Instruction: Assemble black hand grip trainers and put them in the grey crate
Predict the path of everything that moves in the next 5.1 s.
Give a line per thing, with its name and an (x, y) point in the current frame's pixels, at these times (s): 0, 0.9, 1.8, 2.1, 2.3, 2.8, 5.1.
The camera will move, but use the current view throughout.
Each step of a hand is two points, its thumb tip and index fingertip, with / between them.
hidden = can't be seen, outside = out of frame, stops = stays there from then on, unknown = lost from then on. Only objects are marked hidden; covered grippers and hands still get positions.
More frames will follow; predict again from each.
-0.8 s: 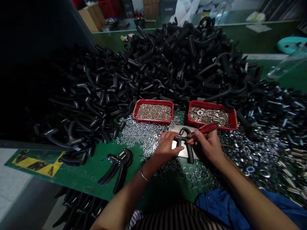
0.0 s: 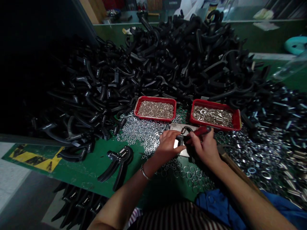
black hand grip trainer: (185, 139) (188, 141) (184, 140) (185, 141) (187, 143) (189, 143) (191, 146)
red-handled pliers: (198, 132) (206, 133) (198, 136) (202, 133) (243, 126) (225, 159) hidden
left hand: (184, 147)/(182, 135) (185, 147)/(182, 134) (185, 147)/(182, 135) (185, 147)/(182, 135) (186, 148)/(182, 136) (184, 135)/(181, 134) unknown
right hand: (191, 134)/(197, 132) (201, 134)/(202, 133) (191, 136)/(196, 134) (198, 134)/(199, 134) (236, 129)/(234, 126) (223, 164)/(220, 161) (192, 157)/(189, 150)

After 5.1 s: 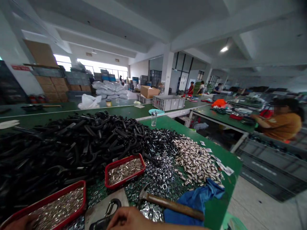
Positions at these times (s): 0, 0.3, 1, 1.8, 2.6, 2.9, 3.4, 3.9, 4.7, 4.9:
black hand grip trainer: (106, 218) (106, 218) (107, 227) (108, 221) (113, 218) (108, 222) (105, 223) (105, 223) (112, 218) (111, 218)
wooden-handled claw hammer: (172, 206) (172, 206) (172, 206) (172, 206) (159, 200) (157, 191) (141, 196) (138, 203) (146, 195) (146, 195)
right hand: outside/(111, 227) (122, 224)/(124, 220) (113, 211)/(117, 211) (111, 217)/(112, 220) (161, 206)/(160, 199) (159, 197)/(158, 192) (131, 212)/(136, 208) (131, 212)/(137, 214) (140, 198)/(144, 205) (140, 198)/(143, 204)

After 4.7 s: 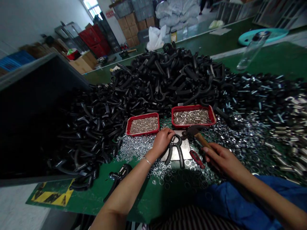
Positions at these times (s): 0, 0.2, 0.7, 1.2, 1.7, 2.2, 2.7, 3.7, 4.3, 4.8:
black hand grip trainer: (176, 147) (175, 147) (175, 150) (176, 150) (176, 151) (167, 156) (151, 163) (118, 178) stops
wooden-handled claw hammer: (209, 149) (210, 150) (210, 150) (215, 139) (200, 142) (206, 148) (216, 153) (238, 165) stops
small metal spring: hidden hidden hidden hidden hidden hidden hidden hidden (192, 130) (181, 141)
left hand: (174, 133)/(174, 135) (175, 134)/(174, 136) (175, 138)/(176, 138) (173, 149)/(173, 145) (175, 158)/(174, 152) (158, 164)/(156, 163) (122, 169)/(123, 164) (162, 147)/(162, 146) (182, 144)/(181, 142) (180, 143)/(181, 141)
right hand: (204, 149)/(205, 155) (203, 149)/(205, 154) (204, 151)/(206, 155) (204, 145)/(203, 142) (191, 144)/(196, 147) (201, 155)/(203, 152) unknown

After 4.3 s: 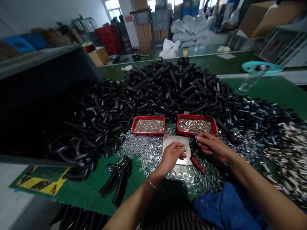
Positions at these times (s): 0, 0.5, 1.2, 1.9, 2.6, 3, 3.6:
small metal spring: (198, 137) (187, 146) (191, 140) (184, 148) (191, 145) (160, 135) (171, 139)
short black plastic grip handle: hidden hidden hidden (161, 162) (179, 163) (165, 151) (179, 151)
left hand: (187, 148)/(185, 147) (186, 147)/(186, 146) (120, 141)/(128, 137) (162, 152)/(162, 147) (192, 152)/(189, 150) (166, 138)/(167, 141) (176, 140)/(178, 142)
right hand: (196, 137)/(200, 140) (189, 142)/(191, 148) (190, 142)/(188, 137) (182, 148)/(184, 146) (189, 145)/(189, 143) (189, 167)/(189, 168) (185, 146)/(183, 145)

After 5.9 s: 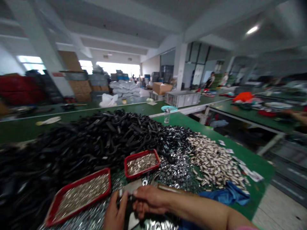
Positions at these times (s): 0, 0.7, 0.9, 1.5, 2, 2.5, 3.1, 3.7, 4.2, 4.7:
wooden-handled claw hammer: (175, 190) (175, 190) (175, 190) (175, 190) (175, 190) (170, 189) (172, 188) (170, 184) (159, 187) (154, 189)
small metal spring: (121, 193) (125, 197) (126, 198) (124, 201) (124, 201) (140, 190) (140, 193) stops
short black plastic grip handle: (130, 204) (136, 213) (137, 213) (135, 216) (136, 217) (133, 211) (130, 204) (130, 204) (134, 204) (133, 203)
left hand: (131, 193)/(128, 194) (128, 198)/(128, 206) (128, 196)/(131, 195) (124, 199)/(126, 199) (125, 201)/(128, 203) (142, 190)/(138, 189) (139, 165)/(139, 166) (123, 189)/(126, 187) (134, 191)/(132, 194) (139, 211)/(128, 185)
right hand: (134, 192)/(136, 202) (132, 201)/(134, 221) (135, 196)/(139, 223) (131, 203)/(136, 215) (131, 211)/(136, 210) (155, 188)/(154, 189) (170, 189)/(169, 188) (167, 188)/(165, 183) (156, 187)/(156, 185) (153, 195)/(148, 188)

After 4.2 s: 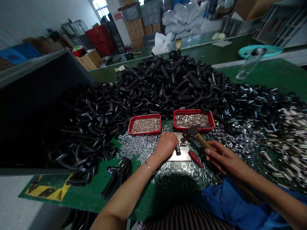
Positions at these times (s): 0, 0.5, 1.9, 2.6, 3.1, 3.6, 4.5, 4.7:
wooden-handled claw hammer: (213, 152) (207, 151) (230, 162) stops
small metal spring: (183, 145) (184, 145) (186, 131) (189, 130) (184, 134) (178, 142) (175, 143) (174, 144)
short black plastic grip handle: (177, 149) (176, 148) (183, 149) (191, 149) (181, 150) (184, 161) (179, 162) (175, 166)
hooked black plastic grip handle: hidden hidden hidden (159, 126) (164, 143) (167, 147) (173, 153) (171, 147)
left hand: (179, 141)/(177, 142) (180, 155)/(174, 134) (162, 107)/(162, 101) (153, 116)/(151, 115) (165, 131)/(167, 132) unknown
right hand: (206, 150)/(204, 147) (200, 154)/(194, 145) (185, 132)/(180, 134) (189, 129)/(182, 133) (183, 137)/(181, 143) (179, 140)/(182, 145) (174, 153)/(173, 156) (174, 145)/(174, 143)

